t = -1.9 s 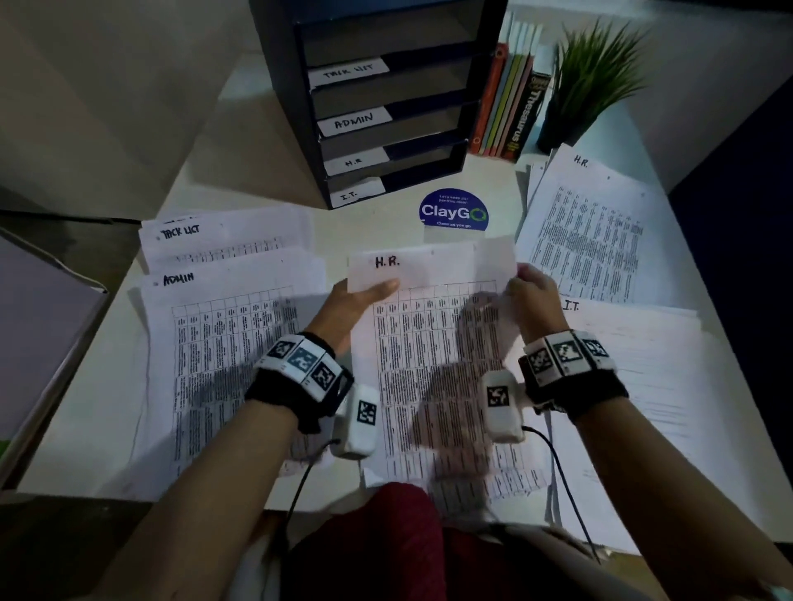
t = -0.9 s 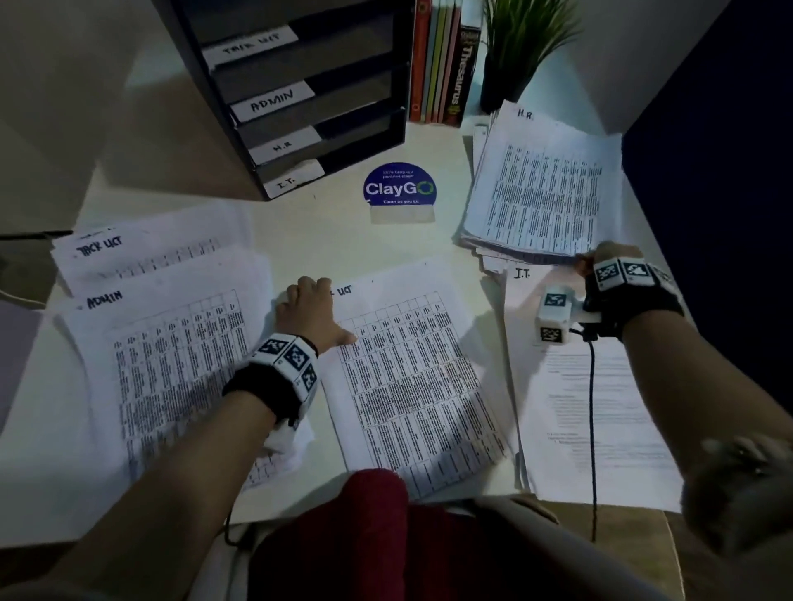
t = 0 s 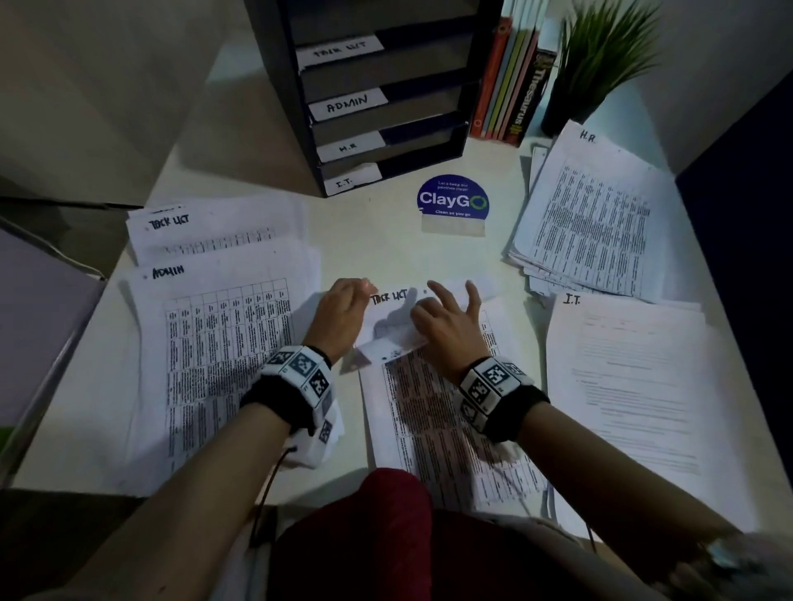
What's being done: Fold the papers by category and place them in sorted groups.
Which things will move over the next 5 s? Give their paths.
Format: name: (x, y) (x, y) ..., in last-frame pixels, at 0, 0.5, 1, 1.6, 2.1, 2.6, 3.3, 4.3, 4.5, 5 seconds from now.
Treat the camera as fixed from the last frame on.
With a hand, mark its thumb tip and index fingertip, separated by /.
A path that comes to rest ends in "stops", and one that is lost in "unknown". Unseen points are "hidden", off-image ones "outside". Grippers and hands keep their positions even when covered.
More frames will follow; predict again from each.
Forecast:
printed sheet labeled TASK LIST: (444, 397) (440, 395) (439, 390) (443, 394) (445, 397) (443, 358) (350, 160) (236, 193) (224, 226) (214, 222)
stack of ADMIN papers: (223, 359) (223, 359) (223, 359) (223, 359) (223, 359) (223, 359) (223, 359) (203, 360) (214, 355) (226, 356)
left hand: (367, 281)/(375, 291) (382, 293)/(386, 288) (370, 281)/(374, 293) (383, 307)/(391, 286) (383, 285)/(388, 283) (393, 286)/(394, 284) (261, 296)/(227, 225) (206, 278)/(213, 251) (221, 274)/(220, 248) (279, 271)/(276, 247)
right hand: (427, 351)/(419, 328) (414, 336)/(412, 281) (414, 331)/(411, 285) (423, 327)/(402, 279) (425, 328)/(413, 302) (460, 241)/(467, 208) (460, 136)/(444, 140) (342, 250)/(326, 250) (332, 289)/(325, 294) (426, 289)/(435, 257)

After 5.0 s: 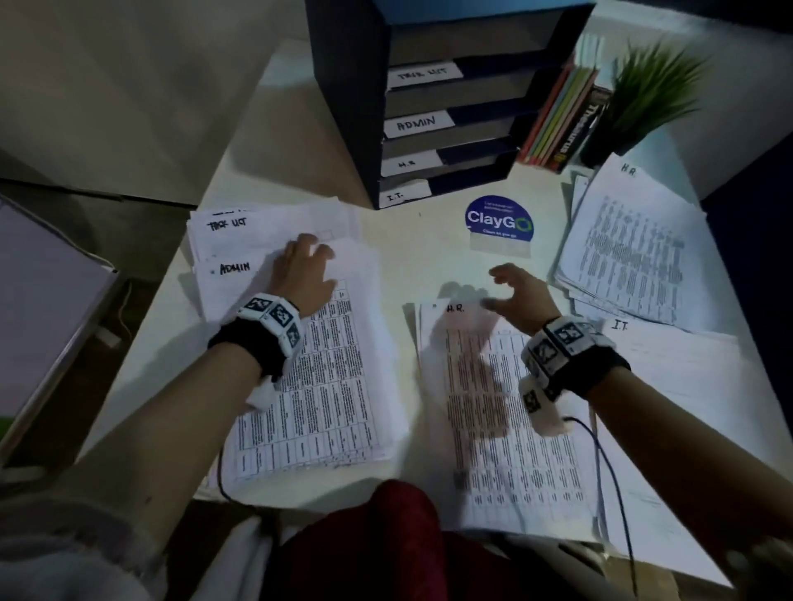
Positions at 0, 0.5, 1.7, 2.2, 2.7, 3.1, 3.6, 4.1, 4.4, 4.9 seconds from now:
printed sheet labeled ADMIN: hidden hidden (456, 309) (471, 343) (486, 377) (498, 404) (463, 297) (450, 183) (322, 210) (290, 338)
printed sheet labeled H.R.: (506, 415) (506, 415) (511, 425) (507, 423) (523, 408) (525, 415) (528, 425) stops
left hand: (338, 280)/(335, 255) (434, 320)/(421, 292) (431, 314)/(419, 322) (421, 309)/(428, 316) (436, 283)/(433, 312) (436, 331)/(437, 334) (455, 319)/(452, 326) (367, 209)/(380, 227) (243, 245)/(242, 246) (239, 347)/(194, 334)
right hand: (480, 306)/(489, 276) (473, 337)/(472, 284) (473, 344)/(463, 288) (473, 341)/(470, 323) (502, 292)/(488, 291) (480, 325)/(483, 341) (493, 269)/(492, 268) (491, 172)/(532, 144) (407, 273)/(403, 272) (364, 360)/(367, 341)

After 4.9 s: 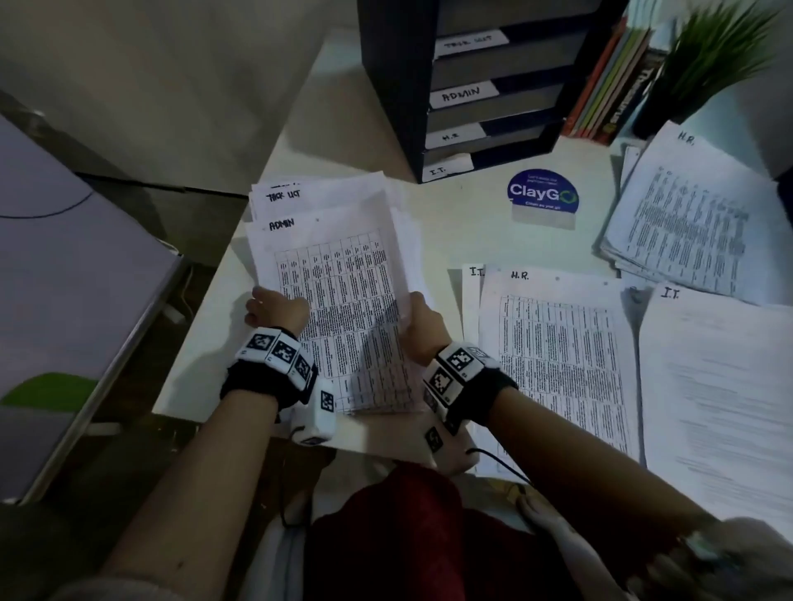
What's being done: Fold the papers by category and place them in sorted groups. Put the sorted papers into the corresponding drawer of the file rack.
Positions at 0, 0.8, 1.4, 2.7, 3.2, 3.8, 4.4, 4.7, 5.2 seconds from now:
printed sheet labeled H.R.: (558, 366) (568, 369) (581, 278) (715, 212) (710, 225) stops
printed sheet labeled I.T.: (472, 297) (500, 280) (480, 206) (659, 382) (711, 437) hidden hidden hidden hidden
stack of I.T. papers: (721, 397) (721, 397) (721, 397) (721, 397) outside outside outside outside (725, 181)
left hand: (293, 304)/(254, 293) (510, 311)/(497, 301) (490, 222)/(489, 229) (590, 293)/(585, 295) (673, 356)/(636, 330) (692, 380)/(697, 370) (626, 123)/(614, 108) (635, 88)/(606, 89) (493, 123)/(493, 124)
right hand: (406, 320)/(409, 304) (584, 341)/(598, 322) (684, 284)/(684, 282) outside (759, 383)/outside outside outside outside (693, 208)/(726, 167)

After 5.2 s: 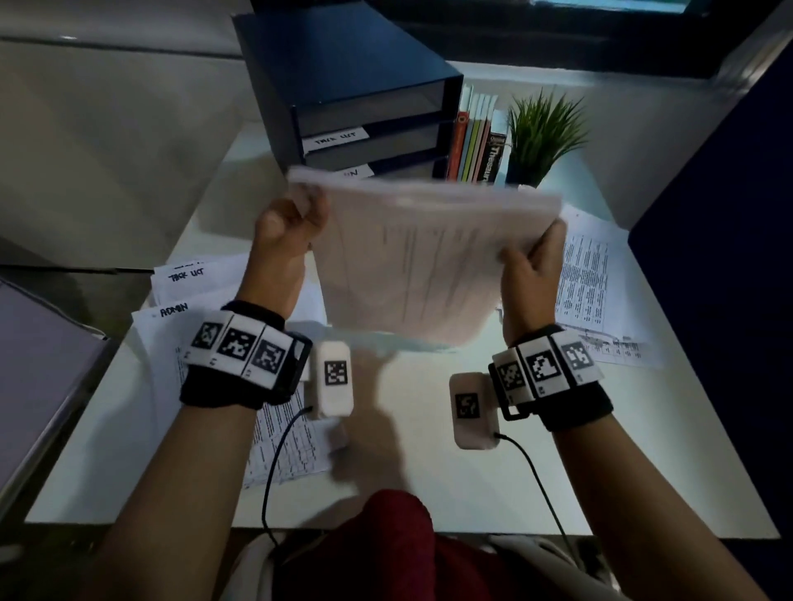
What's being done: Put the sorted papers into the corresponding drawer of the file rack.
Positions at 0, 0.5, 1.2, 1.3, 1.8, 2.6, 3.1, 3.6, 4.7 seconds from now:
stack of I.T. papers: (415, 258) (400, 251) (405, 260) (403, 252) (395, 219) (365, 212) (333, 201) stops
stack of ADMIN papers: (186, 372) (186, 372) (186, 372) (186, 372) (186, 372) (186, 372) (186, 372) (280, 383) (437, 254)
left hand: (327, 209)/(322, 211) (351, 238)/(351, 242) (349, 288)/(351, 260) (348, 285)/(348, 258) (336, 270)/(332, 256) (358, 283)/(345, 270) (263, 346)/(233, 295) (280, 310)/(274, 284) (405, 224)/(394, 205)
right hand: (497, 261)/(508, 229) (480, 268)/(478, 259) (468, 301)/(467, 292) (467, 317)/(465, 298) (457, 268)/(458, 269) (400, 223)/(407, 213) (318, 345)/(315, 330) (326, 330)/(346, 309) (507, 254)/(529, 234)

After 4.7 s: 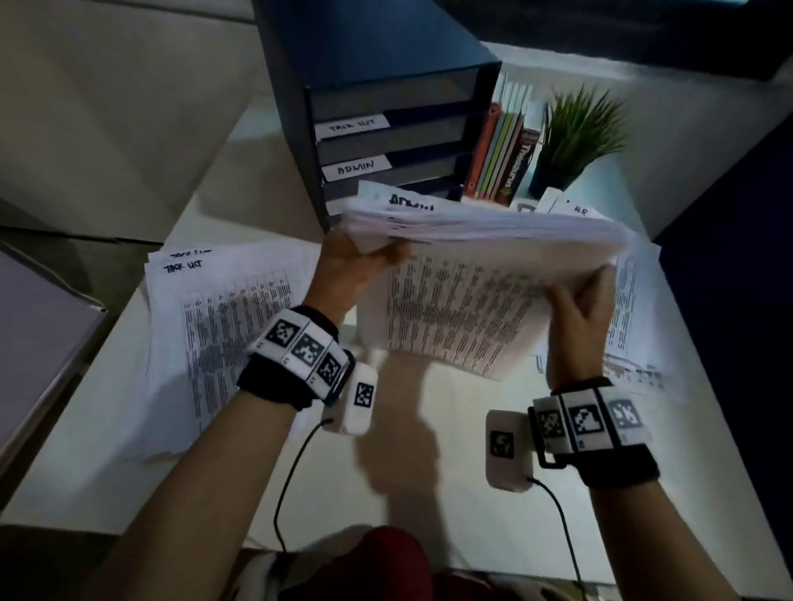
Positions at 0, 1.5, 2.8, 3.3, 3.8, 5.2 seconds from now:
stack of ADMIN papers: (465, 285) (424, 276) (418, 187) (367, 145) (393, 140) (393, 140)
stack of TASK LIST papers: (223, 341) (223, 341) (223, 341) (223, 341) (246, 323) (415, 241)
left hand: (427, 240)/(416, 215) (354, 236)/(343, 185) (335, 216)/(327, 197) (261, 281)/(240, 267) (235, 304)/(140, 324) (355, 195)/(335, 186)
right hand: (539, 279)/(567, 258) (498, 265)/(493, 261) (460, 222)/(461, 212) (409, 134)/(419, 133) (383, 193)/(384, 195) (479, 245)/(511, 219)

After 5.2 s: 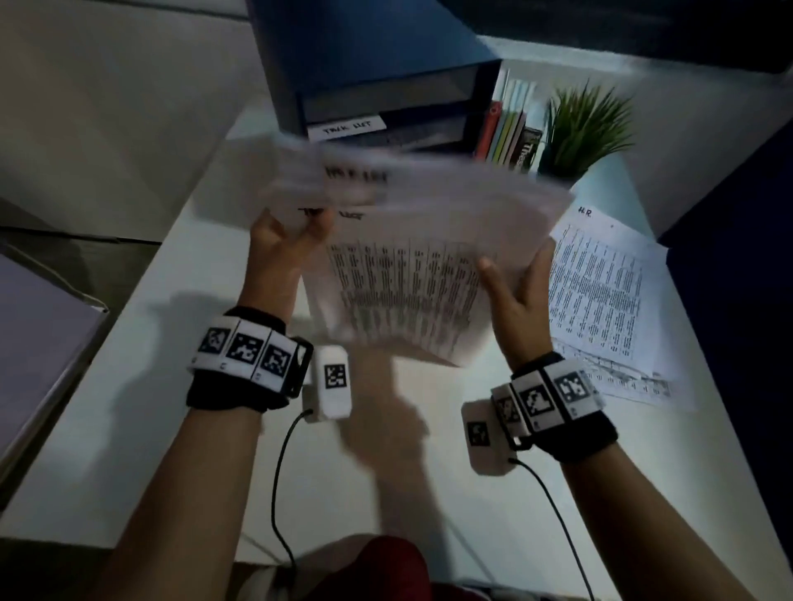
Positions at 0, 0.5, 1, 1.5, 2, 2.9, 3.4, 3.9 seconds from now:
stack of TASK LIST papers: (409, 254) (411, 266) (411, 242) (415, 200) (401, 131) (387, 98) stops
stack of H.R. papers: (603, 297) (603, 297) (603, 297) (603, 297) (603, 297) (603, 297) (604, 281) (617, 288)
left hand: (345, 206)/(327, 195) (362, 235)/(349, 218) (346, 213)/(335, 146) (346, 162)/(322, 124) (340, 169)/(311, 146) (385, 209)/(383, 183) (523, 321)/(513, 288) (549, 350)/(538, 317)
right hand: (477, 256)/(511, 228) (485, 265)/(503, 240) (499, 214)/(494, 185) (501, 260)/(500, 250) (486, 138)/(483, 142) (498, 160)/(491, 154) (662, 336)/(672, 350) (630, 321)/(644, 337)

